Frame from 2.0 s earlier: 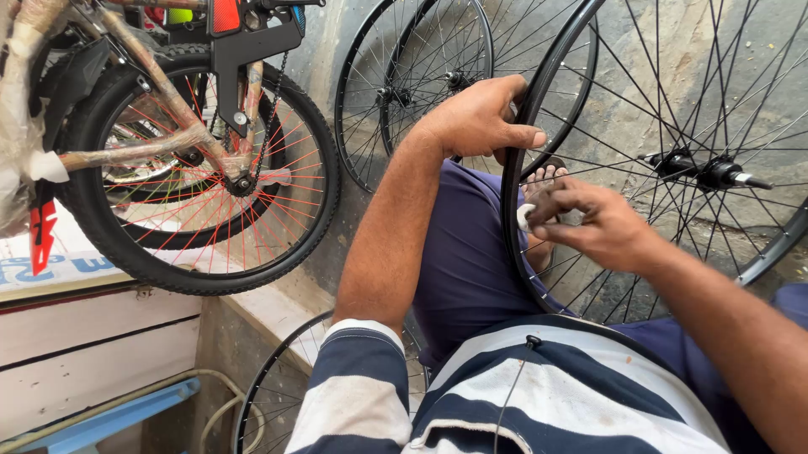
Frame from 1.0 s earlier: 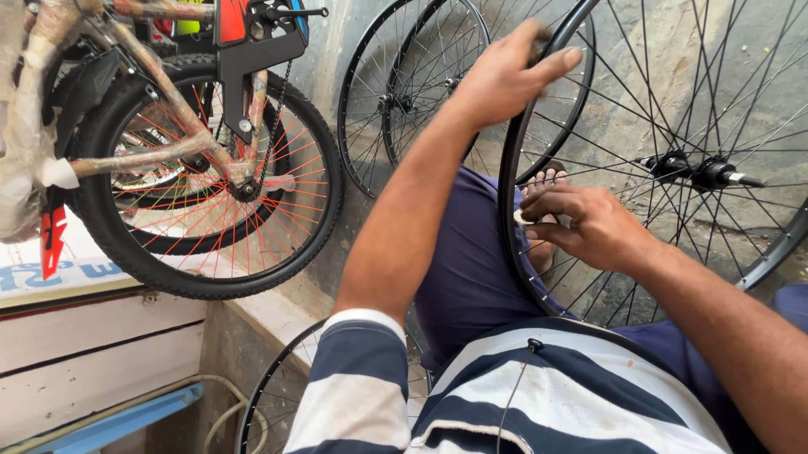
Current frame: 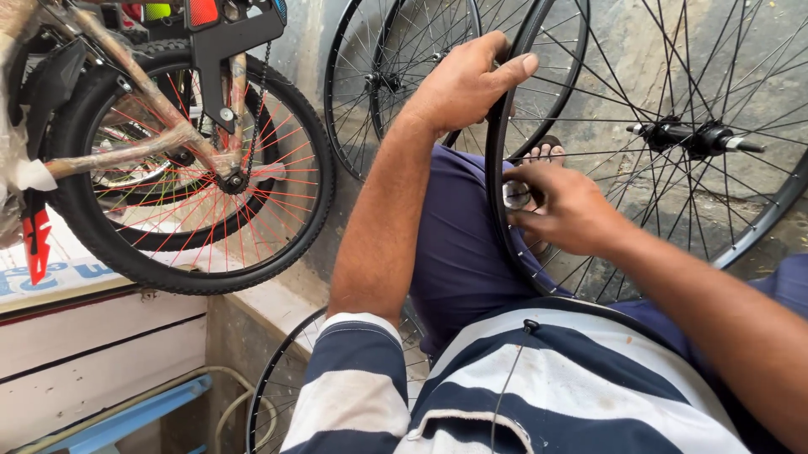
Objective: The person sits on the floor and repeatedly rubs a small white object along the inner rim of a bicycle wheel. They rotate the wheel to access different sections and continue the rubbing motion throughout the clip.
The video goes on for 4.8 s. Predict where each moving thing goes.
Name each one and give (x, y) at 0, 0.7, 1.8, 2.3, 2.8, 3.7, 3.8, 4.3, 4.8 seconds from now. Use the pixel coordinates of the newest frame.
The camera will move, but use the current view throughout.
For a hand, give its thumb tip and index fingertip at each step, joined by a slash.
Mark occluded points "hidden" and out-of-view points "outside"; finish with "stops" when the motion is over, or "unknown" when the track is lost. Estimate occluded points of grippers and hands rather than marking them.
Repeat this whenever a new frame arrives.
small round silvery-white spoke wrench: (515, 194) (519, 192) (535, 174) (518, 185) stops
left hand: (536, 58)/(512, 69) (544, 58)/(519, 63) (528, 100)/(509, 97) (540, 44)/(520, 58) (544, 43)/(523, 66) (542, 46)/(522, 67) (544, 48)/(521, 71) (543, 47)/(523, 69) outside
right hand: (518, 217)/(513, 177) (525, 215)/(515, 186) (540, 193)/(539, 175) (529, 197)/(526, 166) (512, 209)/(509, 191) (525, 211)/(522, 166) (508, 205)/(507, 192) (531, 212)/(514, 173) (528, 206)/(528, 185)

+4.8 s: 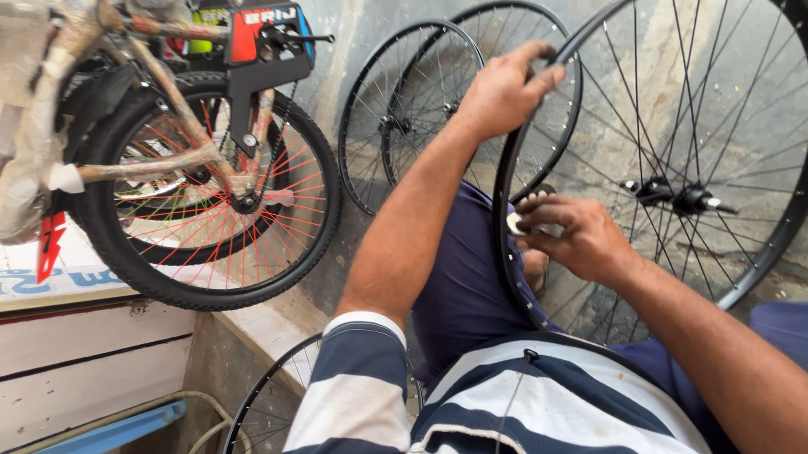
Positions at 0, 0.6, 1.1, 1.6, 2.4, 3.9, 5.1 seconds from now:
left hand: (565, 67)/(551, 46) (531, 133)/(513, 127) (537, 133)/(516, 130) (540, 133)/(515, 135) (542, 133)/(518, 136) (541, 107)/(520, 143) (548, 107)/(527, 142)
right hand: (525, 244)/(525, 225) (517, 222)/(512, 218) (514, 249)/(514, 234) (526, 245)/(527, 218) (526, 246)/(525, 216) (521, 241)/(528, 215) (509, 243)/(510, 234)

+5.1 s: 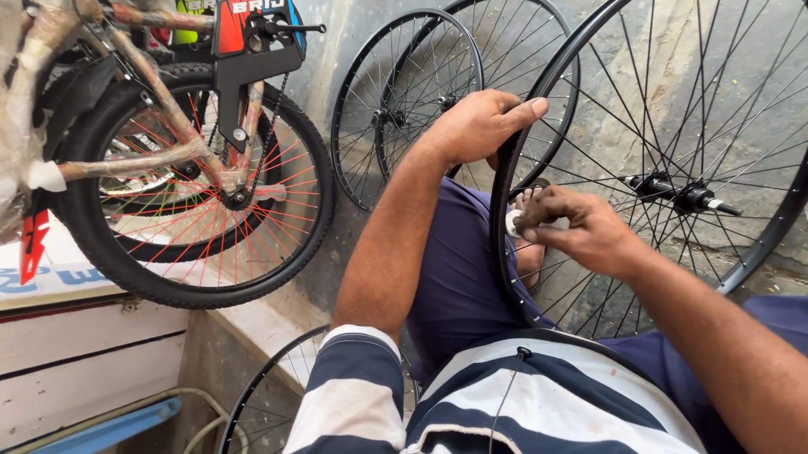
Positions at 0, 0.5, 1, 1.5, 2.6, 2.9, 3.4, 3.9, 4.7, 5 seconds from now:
left hand: (545, 101)/(524, 137) (547, 100)/(520, 139) (547, 101)/(525, 135) (577, 64)/(558, 37) (549, 108)/(518, 142) stops
right hand: (506, 241)/(507, 231) (522, 235)/(527, 209) (515, 251)/(508, 202) (520, 229)/(516, 214) (523, 235)/(517, 225) (526, 250)/(524, 209) (509, 251)/(507, 239) (526, 248)/(524, 217) (525, 243)/(529, 216) (515, 241)/(509, 213)

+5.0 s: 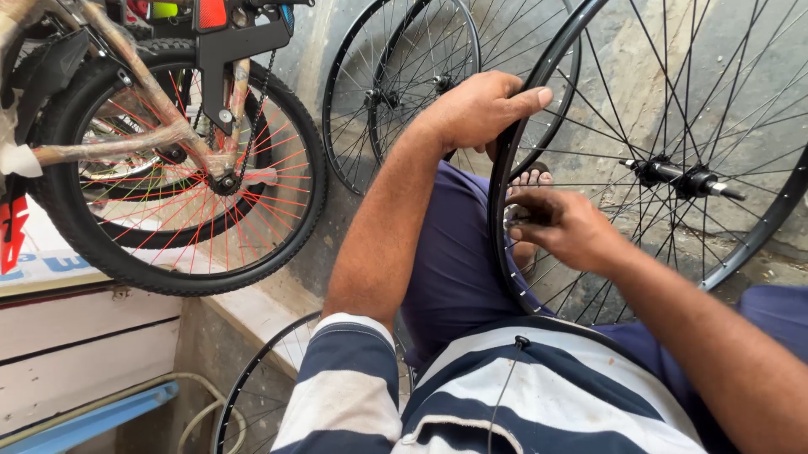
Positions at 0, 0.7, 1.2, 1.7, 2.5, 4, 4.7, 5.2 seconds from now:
left hand: (549, 89)/(519, 124) (553, 77)/(548, 28) (541, 88)/(512, 117) (542, 88)/(517, 122) (542, 87)/(515, 120) (570, 30)/(555, 14) (531, 108)/(505, 114) (529, 105)/(508, 114)
right hand: (512, 226)/(506, 197) (516, 242)/(515, 228) (513, 218)/(512, 204) (509, 233)/(508, 190) (507, 235)/(499, 208) (517, 234)/(510, 199) (516, 223)/(511, 212) (504, 240)/(501, 207)

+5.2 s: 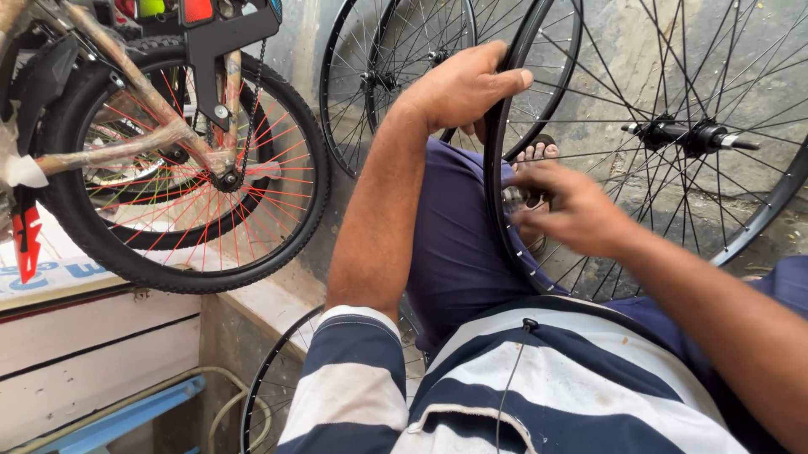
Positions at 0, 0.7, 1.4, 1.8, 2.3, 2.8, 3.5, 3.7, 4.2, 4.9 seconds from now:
small round silvery-white spoke wrench: (513, 199) (515, 197) (520, 200) (521, 204) (518, 204) (522, 201) (531, 177) (536, 180) (519, 207) (515, 205)
left hand: (527, 73)/(506, 84) (538, 46)/(511, 84) (553, 44)/(525, 41) (559, 46)/(531, 36) (557, 49)/(530, 58) (579, 7)/(548, 24) (530, 66)/(506, 113) (531, 64)/(505, 114) (545, 35)/(526, 27) (548, 39)/(525, 34)
right hand: (509, 218)/(504, 183) (516, 219)/(510, 192) (528, 218)/(523, 178) (537, 209)/(529, 179) (513, 226)/(512, 216) (527, 211)/(524, 184) (544, 196)/(538, 176) (541, 200)/(538, 179) (516, 217)/(511, 190) (511, 227)/(506, 208)

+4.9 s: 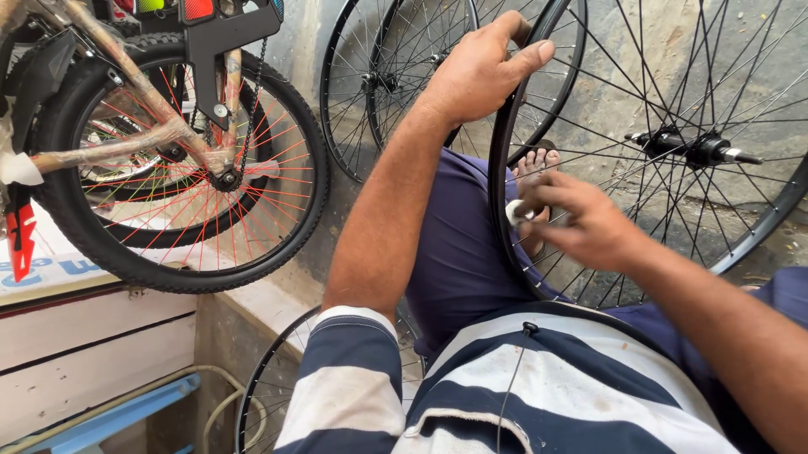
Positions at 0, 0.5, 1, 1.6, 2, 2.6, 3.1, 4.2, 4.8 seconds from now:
small round silvery-white spoke wrench: (516, 212) (521, 213) (517, 214) (521, 218) (525, 217) (518, 218) (540, 199) (517, 209) (518, 207)
left hand: (554, 46)/(530, 40) (553, 47)/(530, 39) (554, 49)/(531, 43) (555, 51)/(531, 44) (555, 50)/(532, 44) (565, 23)/(543, 18) (534, 75)/(514, 92) (547, 43)/(523, 83) (549, 42)/(522, 84)
right hand: (512, 234)/(508, 215) (527, 230)/(530, 201) (511, 230)/(511, 220) (525, 225)/(516, 194) (522, 232)/(507, 212) (528, 219)/(525, 200) (548, 220)/(545, 204) (513, 226)/(518, 211) (517, 230)/(513, 196)

